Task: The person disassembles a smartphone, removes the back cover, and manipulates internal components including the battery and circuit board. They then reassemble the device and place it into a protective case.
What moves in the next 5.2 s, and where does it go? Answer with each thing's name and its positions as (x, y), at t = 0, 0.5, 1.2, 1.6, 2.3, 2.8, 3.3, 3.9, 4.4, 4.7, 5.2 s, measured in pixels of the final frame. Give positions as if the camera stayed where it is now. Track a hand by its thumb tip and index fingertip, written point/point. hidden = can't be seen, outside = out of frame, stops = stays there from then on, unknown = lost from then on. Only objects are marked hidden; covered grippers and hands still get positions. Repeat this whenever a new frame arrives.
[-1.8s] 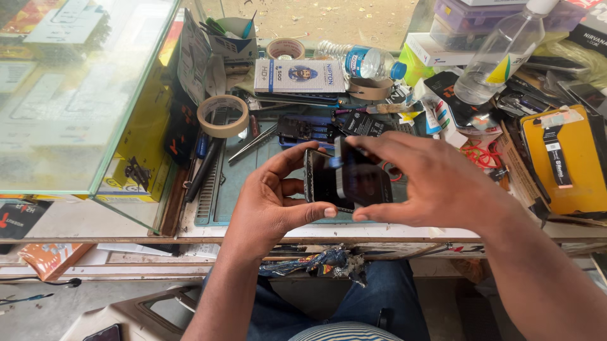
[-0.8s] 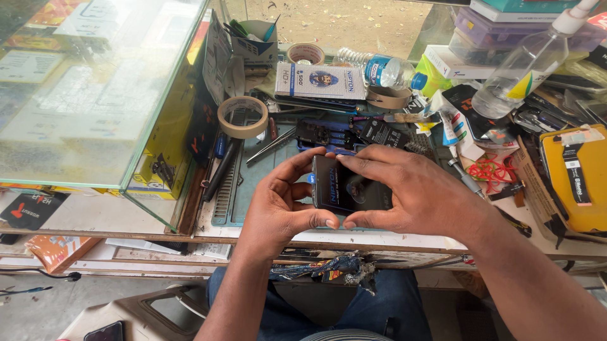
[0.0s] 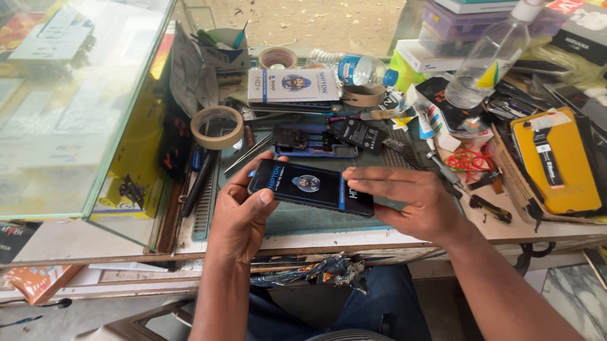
smartphone chassis with exposed circuit board: (311, 191) (319, 194) (342, 186) (343, 177) (378, 166) (398, 167) (410, 164) (327, 186) (326, 191) stops
black phone screen with printed film: (311, 187) (319, 188) (340, 181) hidden hidden hidden hidden hidden hidden hidden hidden
flat white Nipton box: (293, 85) (293, 85) (293, 85) (293, 85) (294, 82) (296, 81) (316, 194) (312, 192) (321, 195) stops
left hand: (272, 193)/(269, 155) (279, 191)/(279, 156) (279, 173)/(285, 143) (290, 162)/(290, 164) (289, 111)/(273, 88) (264, 76)/(265, 78) (292, 211)/(293, 204) (294, 218)/(259, 172) (285, 216)/(269, 174) (285, 217)/(271, 178) (286, 217)/(271, 179)
right hand: (368, 210)/(353, 185) (379, 208)/(359, 191) (376, 209)/(372, 187) (375, 219)/(371, 203) (420, 198)/(413, 187) (440, 200)/(436, 189) (462, 189)/(450, 177) (371, 186)/(358, 163) (371, 194)/(359, 172) (365, 196)/(354, 175) (358, 201)/(351, 171)

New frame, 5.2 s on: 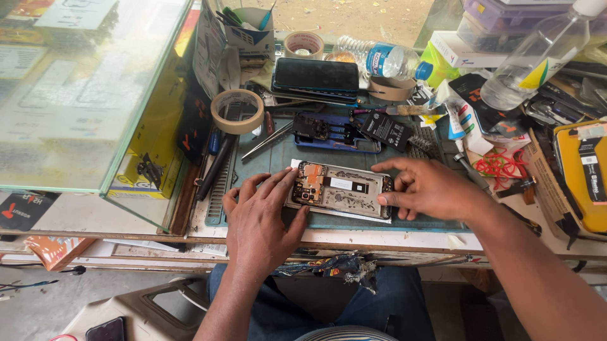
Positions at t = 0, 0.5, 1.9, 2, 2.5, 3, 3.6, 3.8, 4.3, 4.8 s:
smartphone chassis with exposed circuit board: (341, 189) (339, 190) (350, 187) (350, 186) (363, 192) (365, 193) (374, 198) (373, 198) (368, 193) (373, 196)
left hand: (302, 211)/(290, 171) (302, 210)/(288, 172) (351, 214)/(356, 168) (353, 215)/(360, 167) (374, 218)/(385, 181) (376, 216)/(387, 178) (378, 221)/(383, 188) (378, 219)/(382, 189) (379, 217)/(388, 179) (379, 221)/(380, 186)
right hand: (378, 201)/(372, 169) (377, 200)/(374, 173) (393, 189)/(382, 172) (396, 190)/(384, 171) (392, 196)/(386, 176) stops

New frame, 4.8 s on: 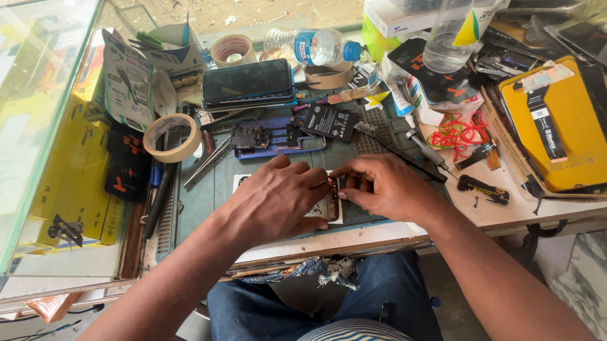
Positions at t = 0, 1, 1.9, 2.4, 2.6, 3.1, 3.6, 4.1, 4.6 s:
smartphone chassis with exposed circuit board: (321, 203) (285, 202) (270, 207) (271, 206) (270, 207) (271, 207) (268, 207) stops
left hand: (326, 229)/(325, 191) (260, 232)/(234, 176) (252, 229)/(232, 176) stops
right hand: (341, 196)/(333, 177) (339, 198)/(332, 187) (277, 202)/(261, 189) (282, 201)/(264, 190) (281, 202)/(264, 192) (282, 203)/(267, 191) (278, 207)/(266, 194) (273, 205)/(261, 192) (272, 210)/(264, 192)

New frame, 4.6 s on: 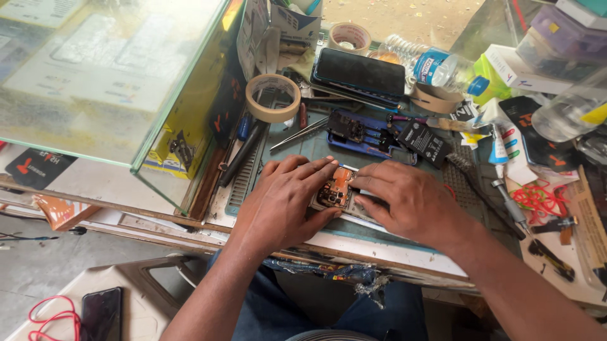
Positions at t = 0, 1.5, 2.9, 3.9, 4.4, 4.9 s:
smartphone chassis with exposed circuit board: (353, 197) (372, 202) stops
left hand: (337, 213)/(332, 159) (340, 213)/(341, 177) (340, 214)/(343, 180) stops
right hand: (359, 203)/(355, 183) (388, 196)/(372, 183) (386, 206)/(364, 191) (376, 192)/(361, 187) (386, 196)/(364, 190) (378, 196)/(362, 189)

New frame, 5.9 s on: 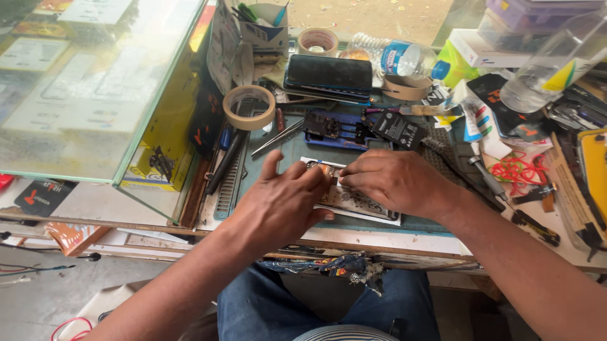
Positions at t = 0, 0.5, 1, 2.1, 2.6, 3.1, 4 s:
left hand: (331, 217)/(326, 185) (329, 219)/(319, 175) (331, 220)/(316, 173) (332, 222)/(324, 174) (336, 230)/(323, 176) (334, 225)/(318, 171) (335, 224)/(315, 168)

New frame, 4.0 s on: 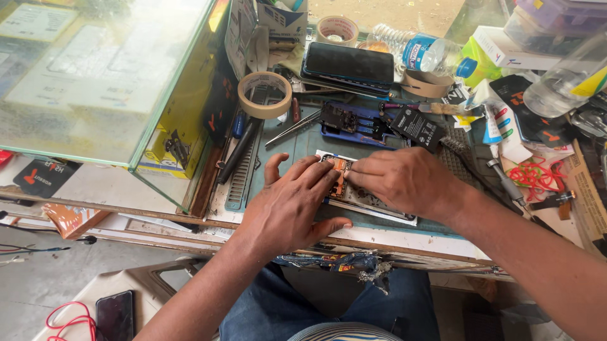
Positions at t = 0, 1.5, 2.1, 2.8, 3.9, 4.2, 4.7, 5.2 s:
black phone battery: (417, 128) (417, 128) (418, 129) (421, 126) (380, 191) (379, 191) (380, 190) (374, 191)
left hand: (349, 224)/(330, 165) (350, 225)/(340, 174) (353, 227)/(343, 169) (352, 223)/(342, 171) (352, 225)/(340, 173) (353, 225)/(339, 174) (353, 225)/(333, 169) (350, 224)/(332, 168)
right hand: (368, 186)/(354, 174) (347, 164)/(352, 163) (408, 115)/(406, 113) (419, 148)/(427, 121) (386, 219)/(379, 188) (386, 217)/(378, 189) (369, 191)/(362, 166) (364, 187)/(354, 166)

